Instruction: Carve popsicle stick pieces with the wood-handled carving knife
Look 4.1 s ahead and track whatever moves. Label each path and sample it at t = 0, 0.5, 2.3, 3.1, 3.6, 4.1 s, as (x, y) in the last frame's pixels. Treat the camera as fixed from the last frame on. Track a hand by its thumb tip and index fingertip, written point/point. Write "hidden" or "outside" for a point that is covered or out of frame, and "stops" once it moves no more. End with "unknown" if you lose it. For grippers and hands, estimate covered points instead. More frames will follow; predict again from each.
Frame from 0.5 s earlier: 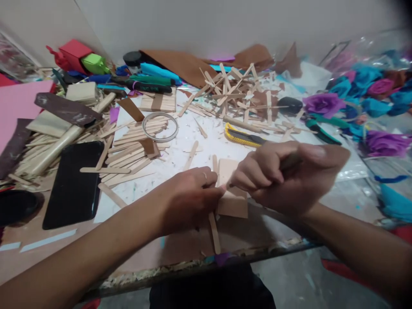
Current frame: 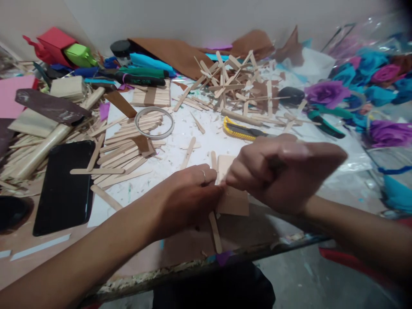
wood-handled carving knife: (274, 163) (347, 150) (276, 160) (277, 165) (264, 159) (264, 152)
left hand: (218, 189)/(219, 198) (220, 199)/(219, 207) unknown
right hand: (275, 157)/(282, 188) (264, 161)/(272, 191) (266, 131)/(283, 173) (293, 141)/(291, 181) (243, 127)/(275, 171) (258, 107)/(270, 169)

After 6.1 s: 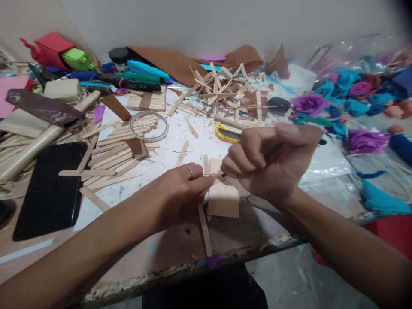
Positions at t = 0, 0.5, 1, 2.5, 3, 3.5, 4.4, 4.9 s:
wood-handled carving knife: (269, 147) (264, 148) (240, 163) (267, 148) (253, 158) (255, 146) (278, 140) (269, 142)
right hand: (304, 87)/(273, 166) (275, 98)/(271, 164) (229, 145)/(251, 174) (253, 109)/(275, 167) (235, 134)/(260, 173) (280, 93)/(261, 162) (279, 107)/(285, 165) (259, 113)/(277, 161)

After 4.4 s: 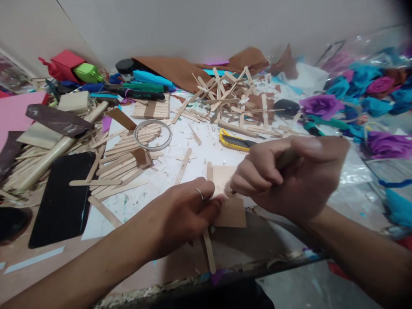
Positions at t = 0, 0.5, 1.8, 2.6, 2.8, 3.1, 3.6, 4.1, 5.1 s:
wood-handled carving knife: (285, 160) (274, 160) (289, 166) (278, 174) (278, 175) (275, 188) (309, 155) (277, 157) (274, 160)
notched popsicle stick: (223, 197) (224, 193) (232, 198) (232, 200) (232, 200) (229, 200) (231, 196) (229, 199) (228, 199)
small flat wooden block: (229, 197) (232, 198) (237, 198) (237, 201) (237, 200) (237, 202) (237, 197) stops
left hand: (221, 199)/(205, 210) (231, 220)/(225, 226) (235, 252)/(241, 205) (238, 255)/(246, 206) (240, 257)/(245, 204) (239, 253)/(245, 205) (236, 252)/(245, 208) (236, 252)/(242, 212) (238, 250)/(238, 212)
right hand: (284, 130)/(294, 182) (262, 133)/(285, 179) (276, 132)/(301, 187) unknown

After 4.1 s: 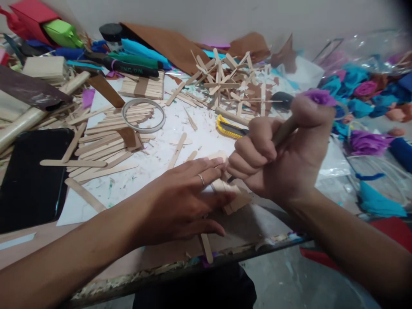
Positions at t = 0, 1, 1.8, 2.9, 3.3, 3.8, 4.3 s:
wood-handled carving knife: (281, 136) (277, 139) (286, 154) (314, 132) (301, 145) (296, 142) (298, 148)
right hand: (340, 46)/(279, 156) (331, 68)/(289, 156) (277, 102)/(287, 174) unknown

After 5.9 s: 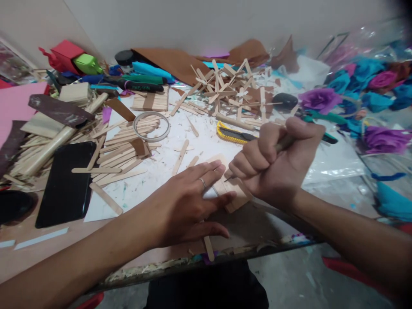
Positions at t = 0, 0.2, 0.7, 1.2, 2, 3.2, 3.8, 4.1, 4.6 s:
wood-handled carving knife: (280, 146) (282, 148) (306, 129) (278, 146) hidden (241, 173) hidden hidden hidden
notched popsicle stick: (221, 186) (221, 187) (222, 186) (221, 187) (218, 188) (215, 177) (216, 179) (218, 174) (224, 176)
left hand: (227, 234)/(235, 197) (229, 236)/(234, 196) (221, 229)/(238, 196) (222, 232)/(236, 198) (211, 187)/(221, 178) (214, 183)/(214, 187) (210, 183)/(214, 186) (215, 177)/(216, 183) (218, 181)/(216, 188)
right hand: (315, 91)/(277, 161) (321, 94)/(279, 165) (364, 57)/(307, 147) (315, 86)/(281, 160) (225, 147)/(226, 154) (220, 178)/(224, 186) (223, 178)/(225, 188) (220, 177)/(223, 183) (218, 182)/(222, 182)

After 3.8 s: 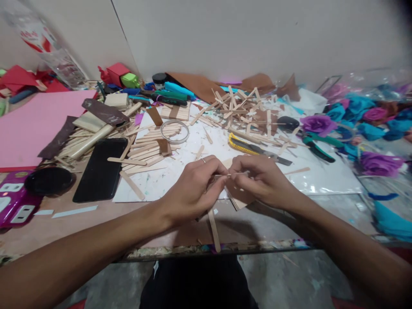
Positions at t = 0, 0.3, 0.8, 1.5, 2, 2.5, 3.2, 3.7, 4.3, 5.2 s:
notched popsicle stick: (228, 175) (231, 171) (236, 173) (240, 174) (242, 178) (228, 172) (231, 172) (234, 176) (229, 173) (236, 182)
left hand: (223, 178)/(226, 181) (228, 173)/(228, 179) (231, 175)/(228, 182) (233, 174)/(230, 182) (234, 179)/(232, 187) (228, 174)/(227, 177) (231, 173)/(229, 176) (233, 177)/(229, 179) (231, 175)/(229, 177) (221, 186)/(233, 182)
right hand: (234, 176)/(235, 184) (232, 174)/(234, 179) (230, 176)/(234, 177) (232, 177)/(237, 178) (234, 181)/(237, 183) (237, 171)/(234, 178) (242, 167)/(240, 176) (242, 169)/(248, 181) (236, 177)/(237, 181) (241, 187)/(244, 193)

